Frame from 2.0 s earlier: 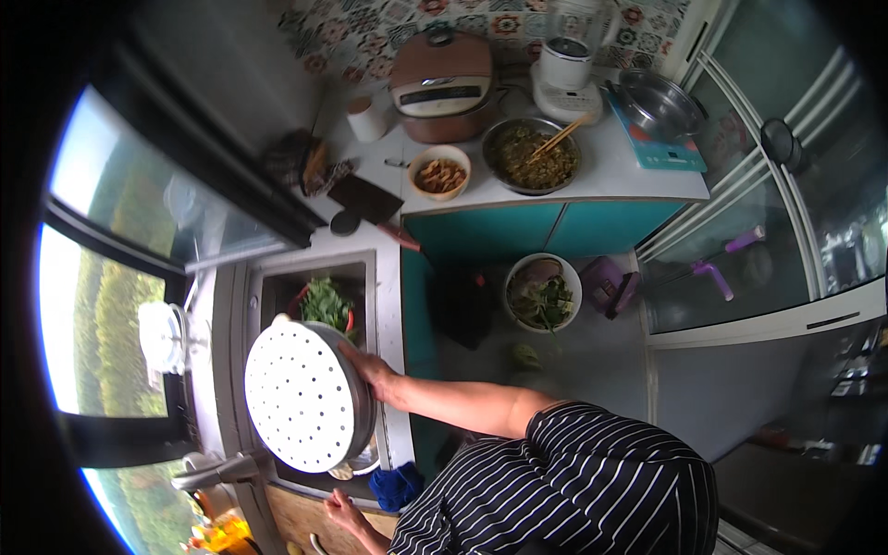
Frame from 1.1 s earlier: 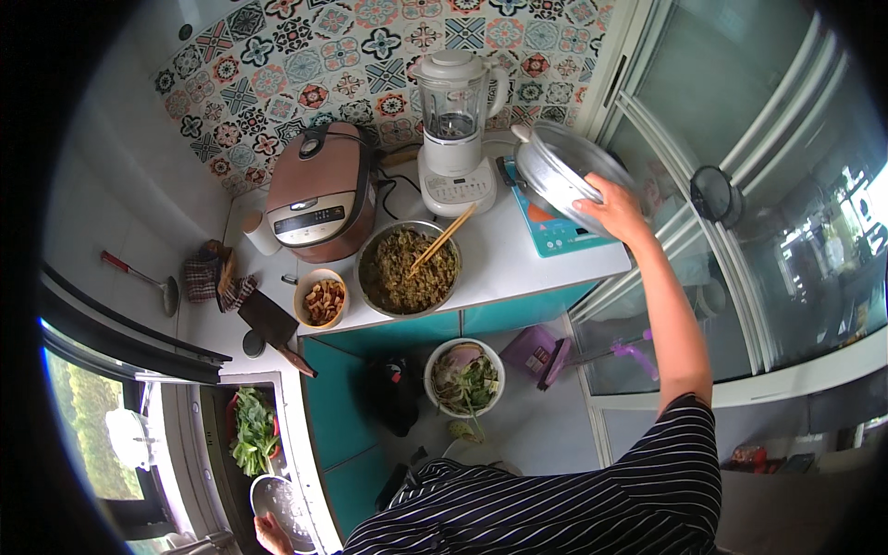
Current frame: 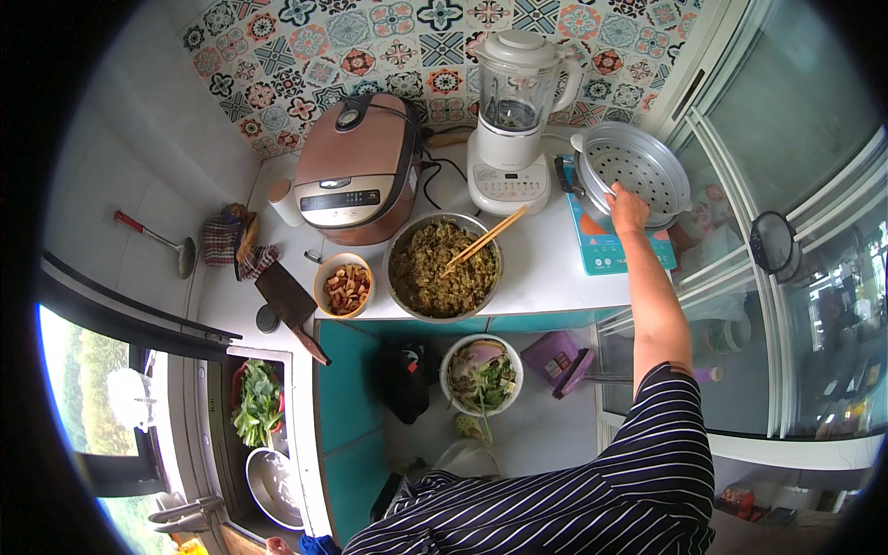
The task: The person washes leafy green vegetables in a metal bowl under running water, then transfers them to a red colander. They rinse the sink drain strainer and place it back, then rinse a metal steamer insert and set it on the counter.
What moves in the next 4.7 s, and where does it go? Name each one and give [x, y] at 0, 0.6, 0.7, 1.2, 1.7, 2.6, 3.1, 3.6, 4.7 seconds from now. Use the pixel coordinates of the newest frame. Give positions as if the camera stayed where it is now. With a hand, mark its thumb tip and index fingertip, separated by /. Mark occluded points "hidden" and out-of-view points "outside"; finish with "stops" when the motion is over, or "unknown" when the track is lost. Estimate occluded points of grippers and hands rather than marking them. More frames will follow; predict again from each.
small metal peeler: [314, 257] [314, 257] [314, 257] [314, 257] [314, 257] [314, 257] [314, 257] [314, 257] [278, 369]
left hand: [277, 536]/[278, 540] [235, 514]/[247, 524] [221, 505]/[230, 506] [266, 541]/[259, 535] [262, 524]/[255, 518] outside/[261, 548] [405, 539]/[402, 522] [307, 338]/[307, 335] [277, 381]/[276, 373]
right hand: [605, 196]/[614, 192] [498, 275]/[478, 271] [354, 382]/[330, 380] [237, 550]/[233, 547] [241, 506]/[236, 500] outside unknown

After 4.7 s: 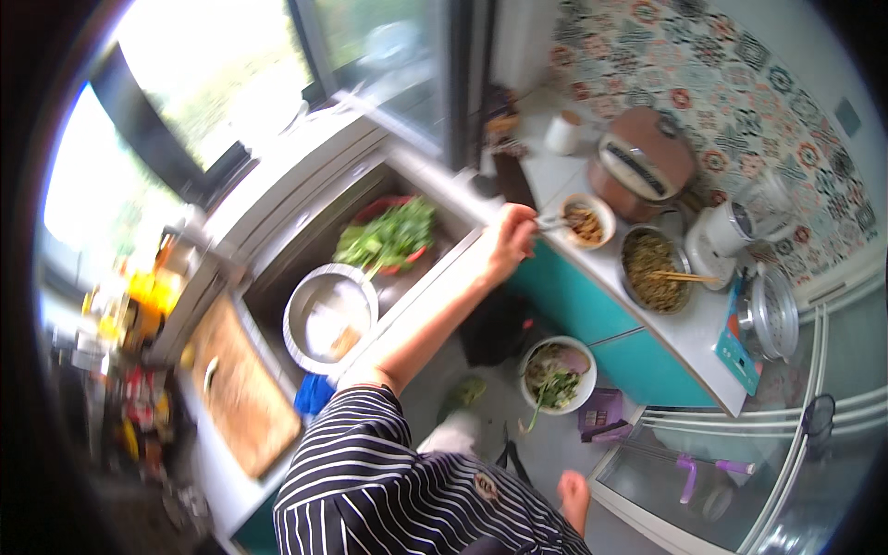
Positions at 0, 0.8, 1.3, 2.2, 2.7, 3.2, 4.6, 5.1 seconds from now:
small metal peeler: [549, 222] [292, 457] [87, 365] [67, 313] hidden hidden hidden hidden
left hand: [534, 229]/[536, 222] [288, 482]/[277, 460] [97, 376]/[100, 370] [71, 310]/[77, 303] [106, 320]/[110, 315] [223, 376]/[230, 359] [309, 317]/[305, 302] [268, 190]/[270, 186]
right hand: [563, 479]/[564, 474] [282, 474]/[280, 459] [248, 445]/[244, 440] [342, 483]/[340, 474] [343, 480]/[342, 472] [191, 514]/[180, 494] [418, 400]/[415, 388] [369, 170]/[366, 165]

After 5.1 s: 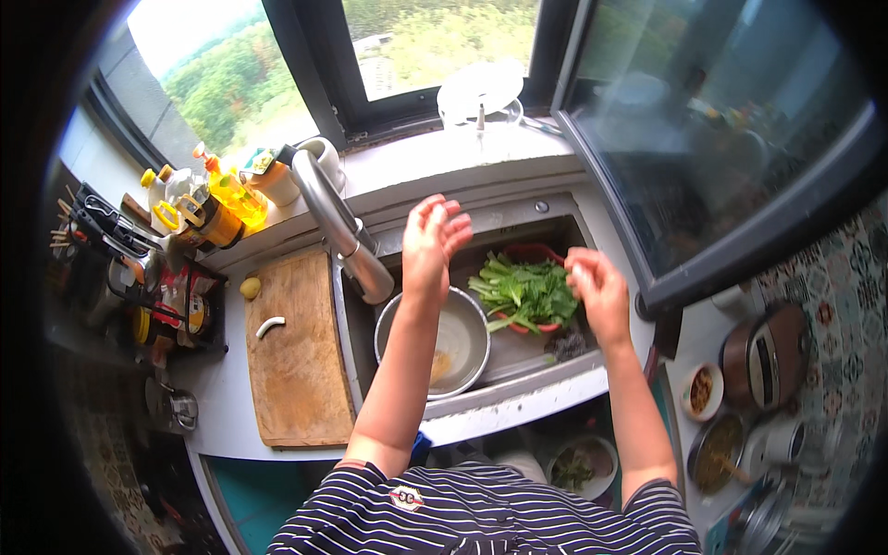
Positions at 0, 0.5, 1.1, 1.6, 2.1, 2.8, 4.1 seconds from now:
translucent plastic chopper lid: [480, 90] [474, 86] [475, 91] [476, 110] [476, 108] [476, 111] [412, 440]
clear chopper bowl: [481, 133] [481, 133] [481, 133] [481, 133] [481, 133] [483, 139] [415, 449]
left hand: [441, 207]/[442, 197] [429, 81]/[431, 98] [444, 101]/[438, 94] [430, 103]/[418, 103] [427, 111]/[422, 112] [444, 132]/[442, 135] [350, 451]/[357, 442]
right hand: [578, 267]/[575, 255] [523, 62]/[520, 66] [511, 111]/[513, 98] [521, 120]/[524, 105] [523, 105]/[527, 97] [506, 92]/[504, 83] [478, 426]/[478, 398]

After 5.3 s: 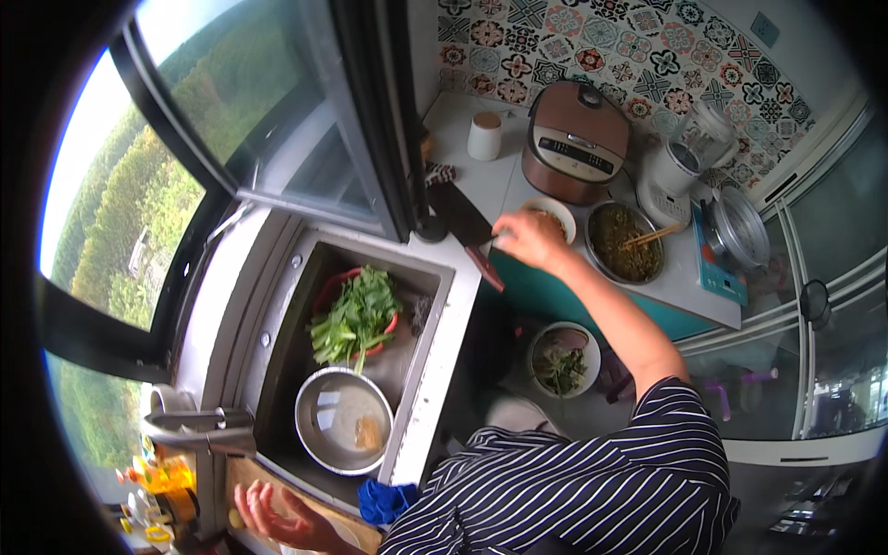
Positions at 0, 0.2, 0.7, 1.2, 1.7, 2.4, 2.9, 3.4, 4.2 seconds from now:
white chopper motor unit with cord: [484, 136] [484, 136] [487, 134] [528, 46] [659, 17] [778, 274] [423, 518] outside outside
left hand: [274, 496]/[257, 495] [337, 403]/[322, 390] [378, 386]/[362, 371] [454, 297]/[435, 267] [536, 83]/[530, 87] [682, 423]/[658, 394] outside outside outside
right hand: [502, 247]/[497, 236] [511, 143]/[514, 120] [479, 139]/[482, 111] [541, 37]/[551, 34] [704, 37]/[663, 24] [818, 279]/[745, 196] [441, 535]/[392, 468] outside outside

